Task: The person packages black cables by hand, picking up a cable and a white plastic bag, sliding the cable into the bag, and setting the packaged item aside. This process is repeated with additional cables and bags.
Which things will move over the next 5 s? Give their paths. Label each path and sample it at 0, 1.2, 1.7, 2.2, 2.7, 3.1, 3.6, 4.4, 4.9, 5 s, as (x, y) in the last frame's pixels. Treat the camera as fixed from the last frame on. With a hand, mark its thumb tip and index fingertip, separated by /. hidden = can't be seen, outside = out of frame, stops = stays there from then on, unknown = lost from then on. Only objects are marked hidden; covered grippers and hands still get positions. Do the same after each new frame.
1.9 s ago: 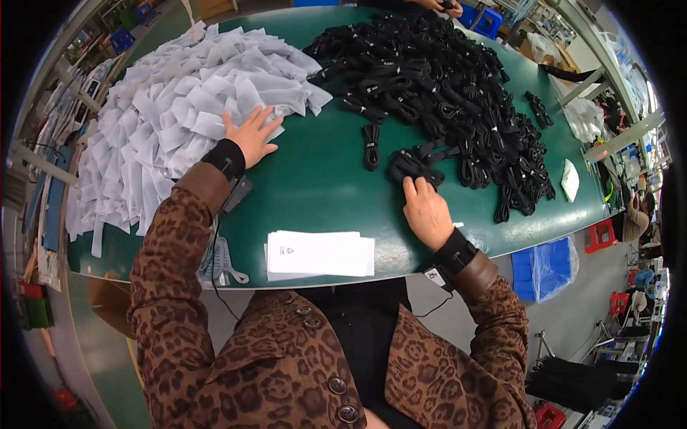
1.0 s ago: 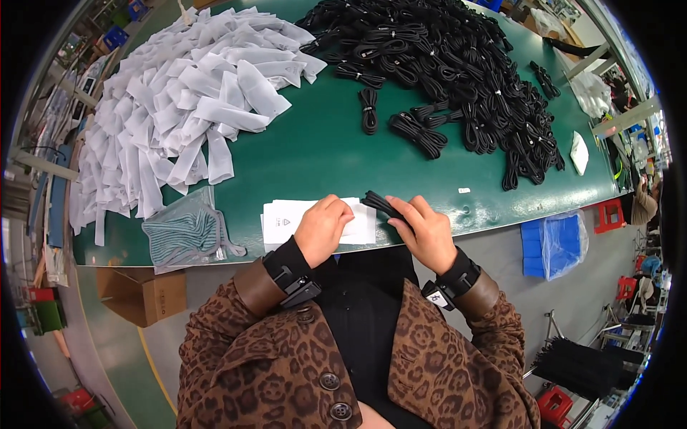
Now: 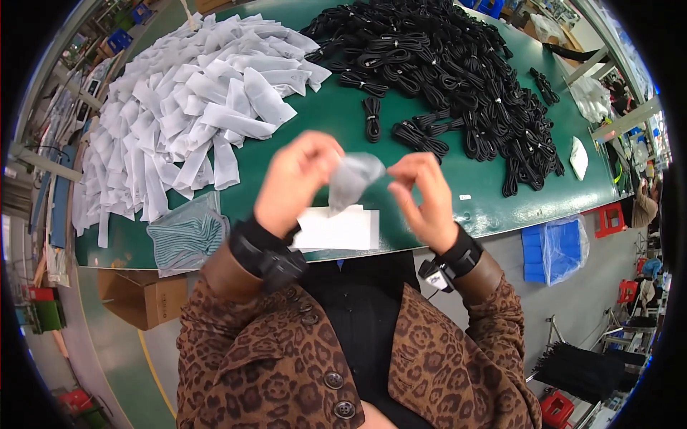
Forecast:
white plastic bag: (350, 180) (287, 114) stops
coiled black cable: (415, 142) (387, 223) (385, 237) (384, 238) (388, 209) (314, 156) hidden hidden hidden hidden
white plastic bag: (331, 230) (310, 224) (314, 205) (317, 213) (334, 204) (315, 160) (237, 116) stops
coiled black cable: (424, 136) (424, 136) (424, 136) (424, 136) (424, 136) (424, 136) (413, 185) (400, 194) (386, 221) (388, 229)
white plastic bag: hidden hidden hidden hidden hidden (319, 227) (319, 227) (313, 223) (320, 223) (315, 211)
left hand: (328, 157)/(329, 158) (345, 218)/(344, 216) (355, 221)/(355, 220) (355, 226)/(354, 225) (362, 216)/(358, 212) (277, 122)/(294, 120) (200, 95)/(209, 91) (356, 228)/(349, 224) (345, 216)/(342, 215) (347, 216)/(345, 214)
right hand: (395, 185)/(396, 167) (406, 237)/(407, 220) (397, 237)/(396, 235) (393, 242)/(389, 230) (386, 219)/(382, 192) (398, 176)/(396, 153) (409, 188)/(411, 180) (405, 208)/(415, 193) (401, 235)/(405, 222) (400, 238)/(403, 225)

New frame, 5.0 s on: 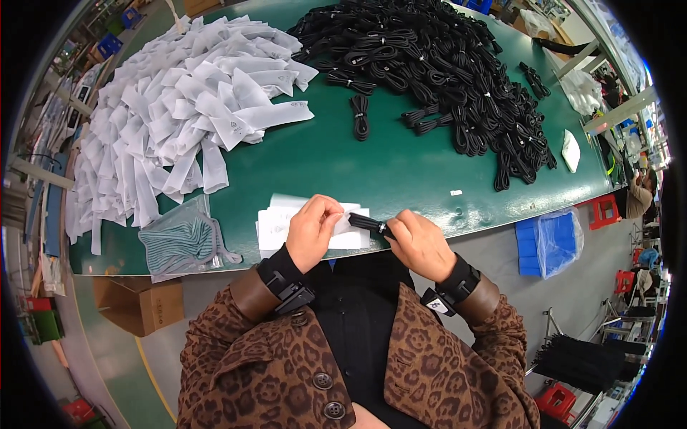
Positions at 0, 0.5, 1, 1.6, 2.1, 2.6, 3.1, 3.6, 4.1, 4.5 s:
coiled black cable: (379, 227) (366, 213) (254, 129) hidden hidden hidden hidden hidden hidden hidden
white plastic bag: (306, 211) (319, 217) (258, 135) (231, 175) stops
coiled black cable: (360, 117) (360, 117) (358, 116) (379, 163) (379, 212) (376, 221) (368, 233) (340, 220) hidden hidden
white plastic bag: hidden hidden (311, 226) (311, 226) (302, 226) (301, 225) (303, 217) (328, 235) (215, 105) (213, 140)
coiled black cable: hidden hidden hidden hidden hidden hidden hidden hidden (446, 131) (435, 171)
left hand: (338, 216)/(335, 214) (347, 208)/(341, 206) (241, 99)/(260, 96) (301, 183)/(301, 168) (344, 228)/(338, 226) (340, 229)/(336, 227) (345, 230)/(343, 229) (334, 200)/(330, 198) (183, 98)/(192, 93) (188, 243)/(180, 232)
right hand: (392, 236)/(394, 223) (372, 217)/(367, 198) (374, 129)/(356, 113) (389, 173)/(382, 156) (388, 222)/(381, 198) (386, 232)/(374, 211) (380, 239)/(365, 224) (375, 215)/(353, 205) (433, 139)/(437, 132) (437, 181)/(441, 165)

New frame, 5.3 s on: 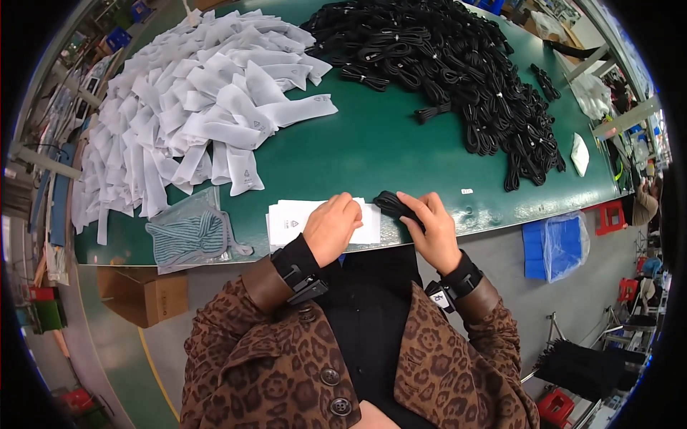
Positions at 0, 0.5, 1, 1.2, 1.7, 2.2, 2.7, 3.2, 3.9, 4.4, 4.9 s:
coiled black cable: (398, 208) (387, 216) (387, 224) (390, 218) (287, 106) hidden hidden hidden hidden hidden hidden
white plastic bag: (317, 220) (314, 218) (321, 196) (328, 192) (288, 111) (298, 93) stops
coiled black cable: (434, 112) (434, 112) (434, 112) (434, 112) (434, 112) (430, 153) (416, 181) (407, 193) (399, 202) stops
left hand: (359, 223)/(358, 216) (350, 217)/(349, 214) (354, 221)/(353, 219) (362, 224)/(363, 221) (260, 90)/(263, 78) (360, 230)/(357, 217) (355, 227)/(349, 225) (350, 223)/(346, 221) stops
right hand: (407, 219)/(402, 194) (401, 228)/(386, 210) (398, 233)/(377, 220) (386, 227)/(381, 206) (424, 127)/(423, 114) (432, 172)/(438, 153) (416, 201)/(420, 181) (403, 211)/(408, 194) (396, 217)/(400, 203) stops

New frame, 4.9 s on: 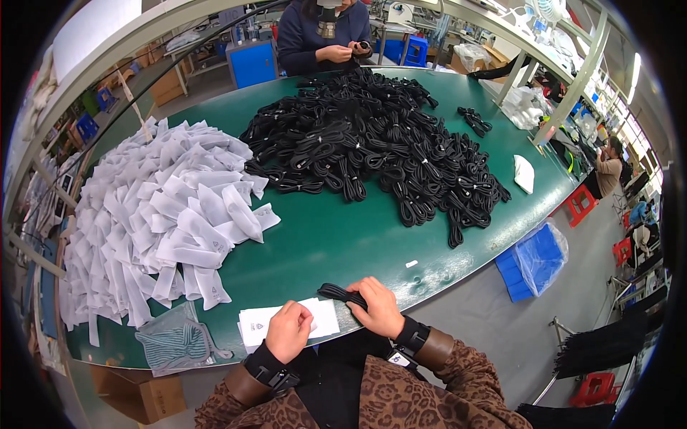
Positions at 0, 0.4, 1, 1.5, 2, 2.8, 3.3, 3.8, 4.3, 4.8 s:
coiled black cable: (343, 295) (341, 294) (331, 315) (335, 306) (307, 292) hidden hidden hidden hidden hidden
white plastic bag: (278, 322) (276, 320) (276, 320) (279, 301) (305, 292) (235, 231) stops
coiled black cable: hidden hidden hidden hidden hidden (398, 182) (527, 118) (377, 259) (478, 204) (469, 218)
left hand: (309, 318)/(305, 318) (309, 313)/(306, 313) (308, 313)/(305, 312) (317, 313)/(316, 309) (292, 268)/(296, 271) (317, 326)/(313, 314) (313, 327)/(306, 316) (327, 322)/(321, 310) (319, 324)/(314, 316) (320, 320)/(315, 318)
right hand: (351, 304)/(351, 291) (353, 302)/(353, 288) (354, 315)/(347, 305) (333, 309)/(332, 296) (325, 299)/(319, 279) (411, 194)/(411, 182) (525, 128)/(529, 120) (394, 255)/(387, 241) (479, 205)/(478, 195) (476, 230)/(474, 218)

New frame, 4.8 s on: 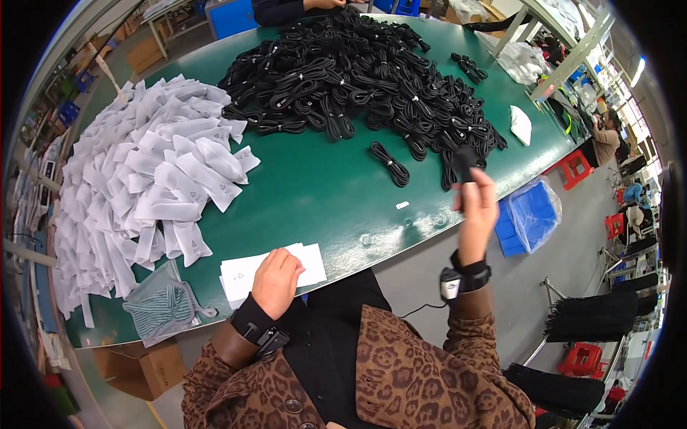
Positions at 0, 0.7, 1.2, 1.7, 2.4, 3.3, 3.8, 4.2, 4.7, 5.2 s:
coiled black cable: (465, 169) (372, 197) (332, 250) (328, 249) (324, 254) (303, 247) hidden hidden hidden hidden
white plastic bag: (264, 272) (265, 271) (262, 272) (261, 271) (257, 259) (285, 265) (169, 164) hidden hidden hidden
coiled black cable: (390, 163) (390, 163) (390, 163) (390, 163) (390, 163) (390, 163) (390, 162) (383, 182) (367, 192) (372, 192)
left hand: (301, 270)/(295, 269) (298, 264)/(294, 265) (301, 266)/(296, 262) (297, 264)/(292, 263) (288, 262)/(287, 260) (282, 247)/(279, 244) (144, 170)/(148, 164) (167, 204)/(163, 194) (154, 186)/(152, 179) (142, 166)/(142, 167)
right hand: (472, 183)/(470, 170) (376, 203)/(372, 190) (343, 255)/(332, 241) (339, 256)/(329, 242) (333, 261)/(325, 250) (305, 260)/(296, 237) (387, 168)/(389, 149) (394, 194)/(389, 174) (378, 199)/(377, 182) (376, 202)/(376, 184)

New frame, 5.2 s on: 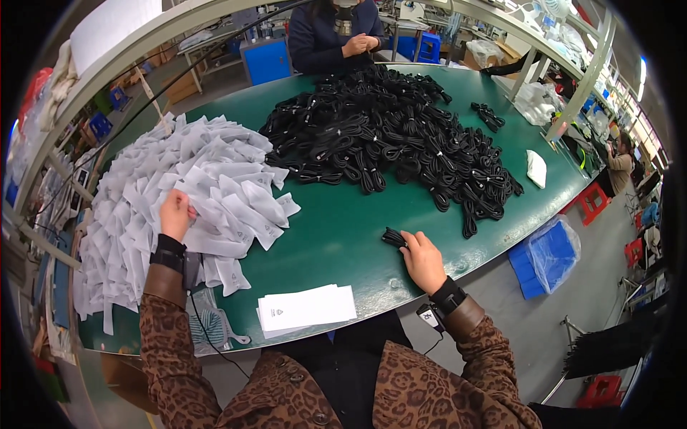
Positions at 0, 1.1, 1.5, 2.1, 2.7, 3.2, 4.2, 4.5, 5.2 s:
coiled black cable: (400, 240) (364, 279) (357, 292) (369, 282) (362, 283) (369, 281) (359, 297) (343, 286) (317, 274)
white plastic bag: (305, 308) (300, 306) (299, 306) (304, 307) (304, 307) (297, 307) (299, 283) (316, 296) (316, 275)
left hand: (184, 198)/(184, 199) (337, 306)/(331, 304) (331, 302)/(327, 301) (227, 317)/(217, 307) (224, 309)/(221, 305) (333, 307)/(328, 303) (332, 302)/(332, 300) (325, 285)/(321, 281) (297, 242)/(308, 241)
right hand: (404, 250)/(404, 233) (373, 284)/(367, 268) (368, 300)/(358, 284) (379, 289)/(374, 273) (372, 289)/(367, 272) (377, 289)/(372, 272) (359, 304)/(348, 286) (348, 287)/(340, 274) (336, 275)/(329, 258)

